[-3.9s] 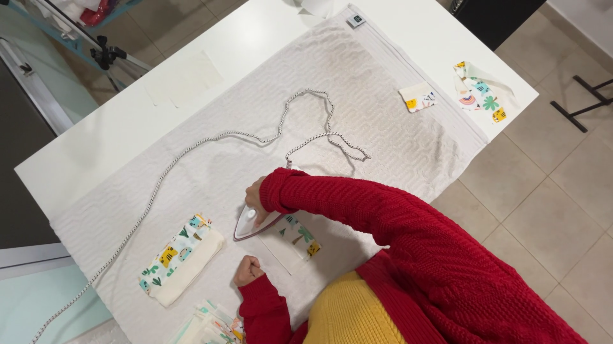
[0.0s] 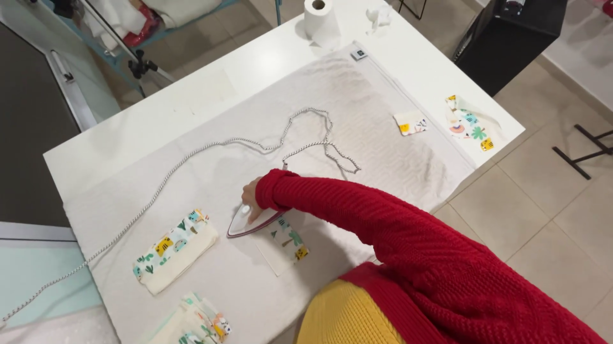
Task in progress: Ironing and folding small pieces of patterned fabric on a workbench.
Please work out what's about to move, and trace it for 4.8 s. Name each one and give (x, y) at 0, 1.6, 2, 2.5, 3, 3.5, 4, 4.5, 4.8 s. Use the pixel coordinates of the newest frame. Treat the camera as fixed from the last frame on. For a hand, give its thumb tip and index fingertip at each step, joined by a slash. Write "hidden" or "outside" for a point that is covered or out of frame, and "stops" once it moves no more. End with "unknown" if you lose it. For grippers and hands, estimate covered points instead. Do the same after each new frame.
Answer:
white and magenta iron: (257, 212) (253, 213) (252, 212) (256, 210) (255, 208) (257, 196) (294, 183) (293, 177) (288, 190)
cream fabric piece with palm print: (282, 247) (282, 247) (282, 247) (282, 247) (282, 247) (282, 247) (282, 247) (282, 247) (265, 225)
right hand: (252, 224)/(257, 203) (247, 226)/(255, 206) (247, 224)/(255, 204) (248, 222)/(255, 201) (246, 221)/(255, 201) (251, 208)/(257, 189) (282, 184)/(300, 169) (294, 190)/(298, 181) (286, 211)/(288, 200)

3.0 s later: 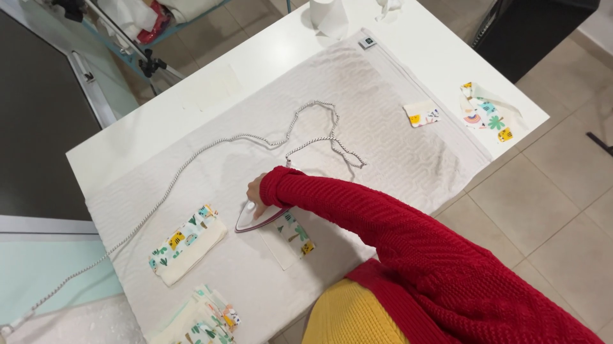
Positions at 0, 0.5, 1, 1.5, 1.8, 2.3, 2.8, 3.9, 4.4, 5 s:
white and magenta iron: (263, 208) (266, 196) (303, 183) (299, 178) (295, 191) (295, 191) (295, 191) (295, 191) (295, 191) (313, 197)
cream fabric piece with palm print: (289, 241) (289, 241) (289, 241) (289, 241) (276, 224) (267, 221) outside outside stops
cream fabric piece with tiger print: (187, 244) (187, 244) (187, 244) (187, 244) (187, 244) (187, 244) (187, 244) (191, 273) (285, 260) (258, 246)
left hand: (303, 330)/(308, 319) (303, 321)/(306, 314) (259, 261)/(260, 257) (262, 207)/(258, 207) (262, 203)/(257, 199) (242, 225)/(234, 218) outside (185, 276)/(176, 272) (272, 231)/(267, 226) (251, 236)/(234, 231)
right hand: (256, 220)/(264, 201) (261, 207)/(267, 189) (291, 183)/(310, 168) (302, 190)/(306, 182) (295, 211)/(297, 200) (277, 229)/(278, 214) (186, 313)/(185, 310) (190, 262)/(188, 258) (298, 247)/(295, 230) (314, 194)/(334, 190)

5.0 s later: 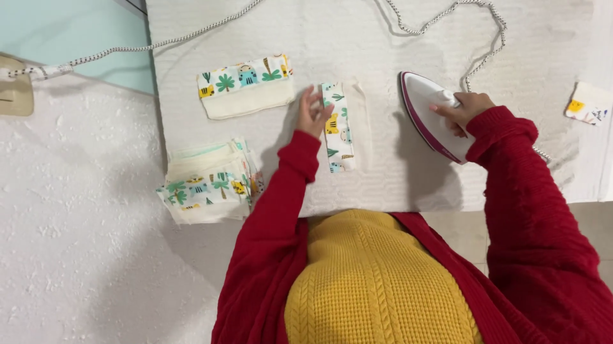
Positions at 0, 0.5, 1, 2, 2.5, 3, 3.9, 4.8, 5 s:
white and magenta iron: (439, 115) (441, 112) (364, 114) (370, 84) (364, 107) (371, 156) (429, 91) (459, 90) (459, 90)
left hand: (333, 107)/(312, 86) (366, 162)/(365, 156) (365, 173)/(365, 171) (293, 150)/(296, 163) (290, 151)/(296, 164) (289, 150)/(295, 164) (345, 94)/(339, 73) (343, 93)/(345, 84) (340, 95)/(343, 91)
right hand: (430, 108)/(449, 116) (430, 108)/(449, 109) (355, 125)/(374, 110) (362, 86)/(383, 80) (357, 117)/(377, 110) (355, 172)/(375, 167) (420, 80)/(442, 86) (368, 88)/(369, 85) (372, 90)/(374, 86)

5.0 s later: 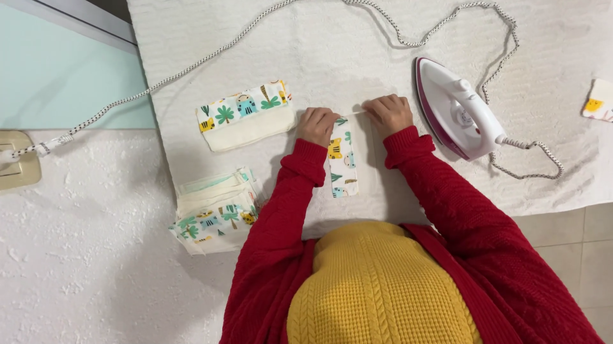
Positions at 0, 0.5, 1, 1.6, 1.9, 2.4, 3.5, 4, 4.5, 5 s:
white and magenta iron: (458, 108) (458, 108) (458, 108) (452, 103) (419, 110) (418, 113) (362, 103) (350, 106) stops
left hand: (334, 119)/(336, 116) (329, 125)/(336, 115) (345, 135)/(349, 113) (355, 138)/(353, 111) (355, 135)/(353, 110) (354, 135)/(352, 110) (315, 140)/(313, 139) (304, 137)/(306, 142) stops
right hand: (366, 110)/(368, 107) (368, 113)/(368, 111) (370, 113)/(367, 109) (451, 92)/(477, 83) (409, 113)/(434, 97) (407, 119)/(434, 105) (354, 118)/(376, 98) (340, 121)/(360, 98) stops

